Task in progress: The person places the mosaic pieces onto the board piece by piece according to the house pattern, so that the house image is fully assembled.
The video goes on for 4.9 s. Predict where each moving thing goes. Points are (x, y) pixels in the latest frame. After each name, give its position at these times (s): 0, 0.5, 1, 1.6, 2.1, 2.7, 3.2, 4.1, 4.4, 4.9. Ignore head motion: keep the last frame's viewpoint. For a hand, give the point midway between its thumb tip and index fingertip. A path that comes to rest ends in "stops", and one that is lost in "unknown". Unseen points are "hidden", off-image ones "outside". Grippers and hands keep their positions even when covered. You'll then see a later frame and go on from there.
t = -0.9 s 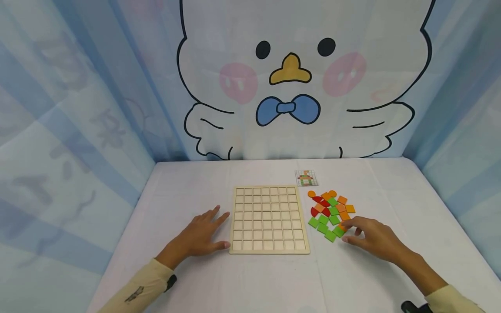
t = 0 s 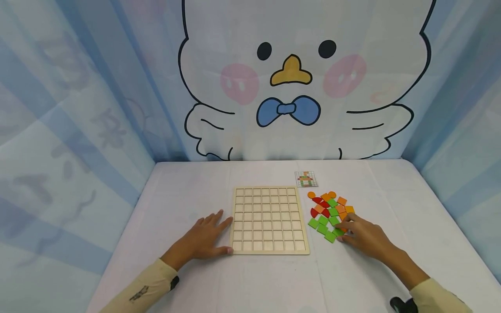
green square tile: (338, 233) (339, 232) (342, 235) (343, 235) (343, 235) (339, 233) (334, 234) (323, 236) (317, 236) (304, 237)
right hand: (336, 234) (336, 236) (339, 238) (340, 237) (340, 234) (336, 233) (334, 233) (323, 236) (317, 236) (304, 239)

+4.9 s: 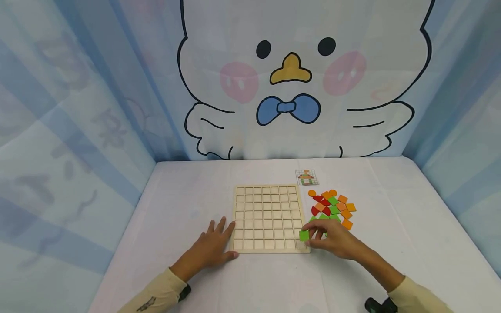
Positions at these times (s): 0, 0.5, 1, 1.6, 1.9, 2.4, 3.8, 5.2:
green square tile: (305, 236) (285, 237) (268, 239) (260, 240) (255, 242) (249, 244) stops
right hand: (305, 237) (286, 239) (270, 239) (262, 242) (257, 242) (251, 243) (266, 236) (328, 234)

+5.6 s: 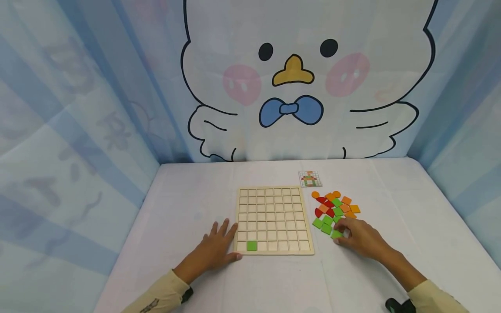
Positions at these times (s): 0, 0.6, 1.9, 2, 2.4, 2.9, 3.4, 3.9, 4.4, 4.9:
green square tile: (337, 235) (339, 234) (339, 237) (337, 237) (332, 236) (326, 236) (310, 233) (296, 233) (281, 233) (269, 234)
right hand: (333, 235) (336, 235) (336, 239) (335, 239) (331, 237) (324, 237) (311, 233) (298, 234) (283, 233) (271, 234)

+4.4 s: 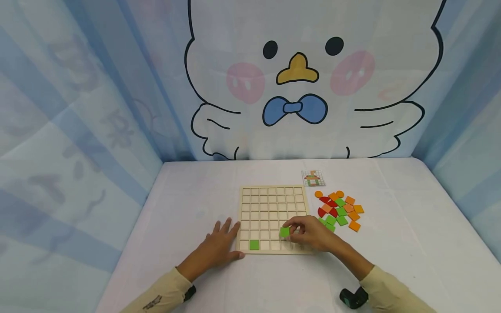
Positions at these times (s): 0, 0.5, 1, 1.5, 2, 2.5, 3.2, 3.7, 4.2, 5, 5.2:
green square tile: (284, 232) (272, 233) (263, 233) (259, 234) (256, 233) stops
right hand: (286, 233) (274, 233) (265, 233) (260, 234) (256, 233) (256, 233) (256, 233) (263, 230) (291, 225) (328, 227) (329, 227)

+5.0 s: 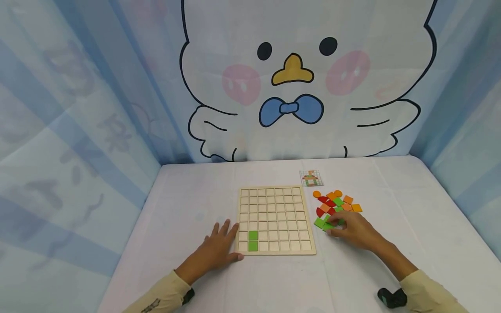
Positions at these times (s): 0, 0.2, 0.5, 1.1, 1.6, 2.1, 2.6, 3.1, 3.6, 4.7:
green square tile: (327, 227) (327, 227) (328, 227) (328, 227) (328, 230) (327, 231) (325, 229) (319, 231) (314, 232) (300, 228)
right hand: (326, 227) (328, 227) (327, 226) (327, 227) (328, 230) (325, 230) (323, 230) (320, 231) (315, 231) (300, 229)

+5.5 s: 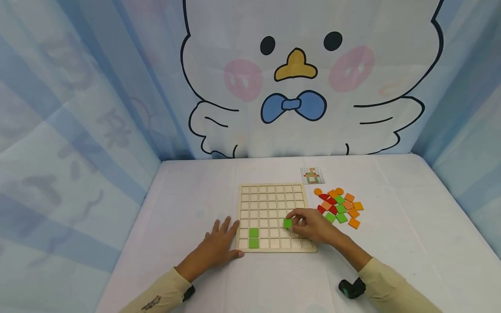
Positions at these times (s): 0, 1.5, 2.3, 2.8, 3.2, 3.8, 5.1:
green square tile: (288, 223) (261, 224) (254, 222) stops
right hand: (289, 224) (262, 222) (256, 222) (257, 222) (256, 222) (267, 216) (340, 214)

